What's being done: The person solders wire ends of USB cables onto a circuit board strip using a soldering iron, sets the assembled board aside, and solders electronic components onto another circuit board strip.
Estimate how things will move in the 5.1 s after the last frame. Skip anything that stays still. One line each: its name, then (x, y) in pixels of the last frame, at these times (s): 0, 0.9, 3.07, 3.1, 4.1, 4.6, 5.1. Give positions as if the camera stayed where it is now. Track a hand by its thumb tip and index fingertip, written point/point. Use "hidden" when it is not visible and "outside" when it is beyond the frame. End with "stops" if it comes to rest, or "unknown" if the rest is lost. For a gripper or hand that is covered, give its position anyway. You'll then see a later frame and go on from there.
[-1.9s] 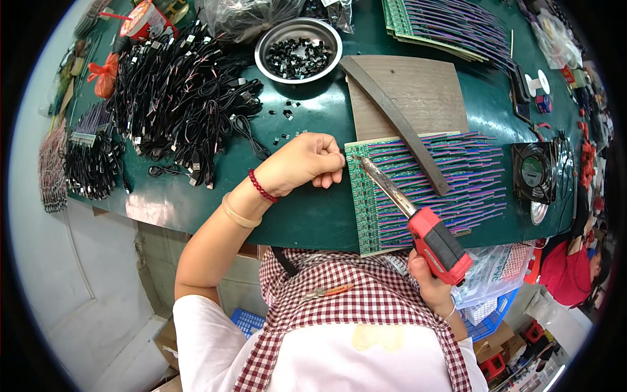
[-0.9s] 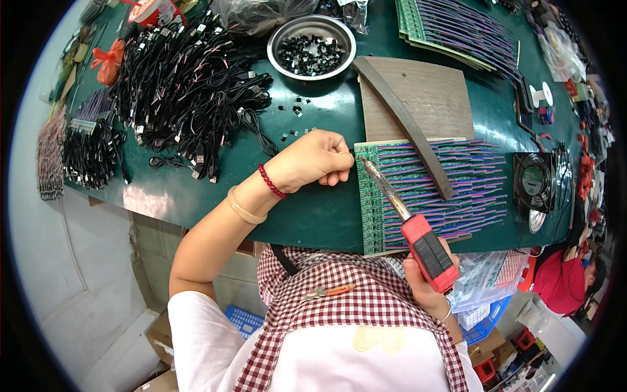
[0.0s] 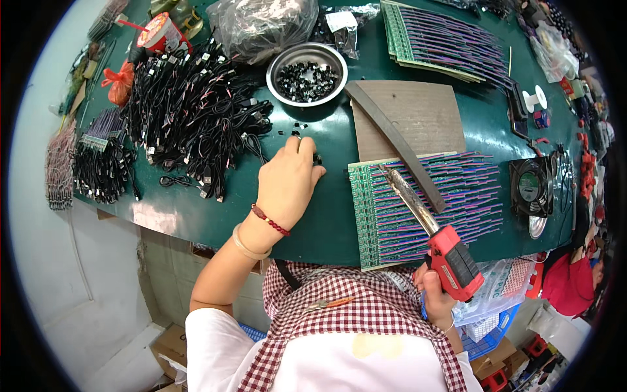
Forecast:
red and black soldering iron: (440, 238) (424, 213) (414, 244) (413, 244) (459, 244) (394, 196) (377, 197)
small black electronic component: hidden (393, 271) (350, 187) (350, 188) hidden hidden hidden
left hand: (319, 166)/(311, 156) (391, 268)/(386, 255) (349, 189)/(341, 192) (349, 189)/(341, 191) (313, 152)/(308, 150) (363, 243)/(361, 240) (358, 248)/(356, 247)
right hand: (420, 275)/(426, 255) (397, 268)/(400, 253) (399, 282)/(407, 272) (399, 282)/(407, 272) (432, 277)/(439, 252) (381, 256)/(396, 221) (369, 251)/(383, 224)

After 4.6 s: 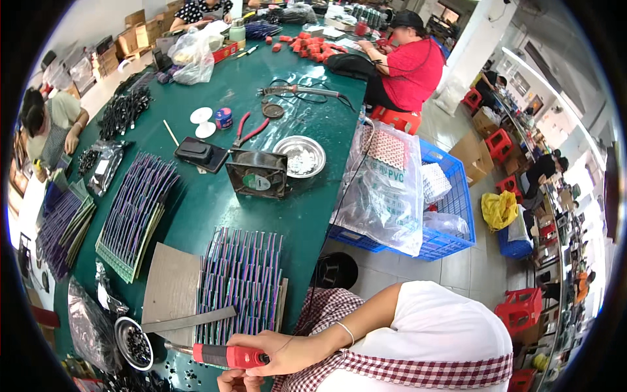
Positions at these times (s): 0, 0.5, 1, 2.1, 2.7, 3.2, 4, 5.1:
red and black soldering iron: (204, 354) (204, 363) (244, 310) (275, 321) (285, 313) (274, 305) (235, 332) (281, 312)
small black electronic component: hidden hidden hidden hidden hidden hidden (270, 367) (225, 360)
left hand: (247, 373)/(246, 372) (251, 376)/(253, 376) (221, 368)/(225, 371) (221, 360)/(223, 364) (220, 360)/(221, 364) (194, 360)/(186, 361) (270, 369)/(266, 366) (225, 362)/(228, 366)
right hand: (247, 376)/(229, 353) (245, 378)/(230, 361) (277, 342)/(265, 324) (302, 341)/(299, 332) (312, 339)/(309, 329) (302, 330)/(303, 327) (274, 371)/(252, 354) (308, 334)/(307, 328)

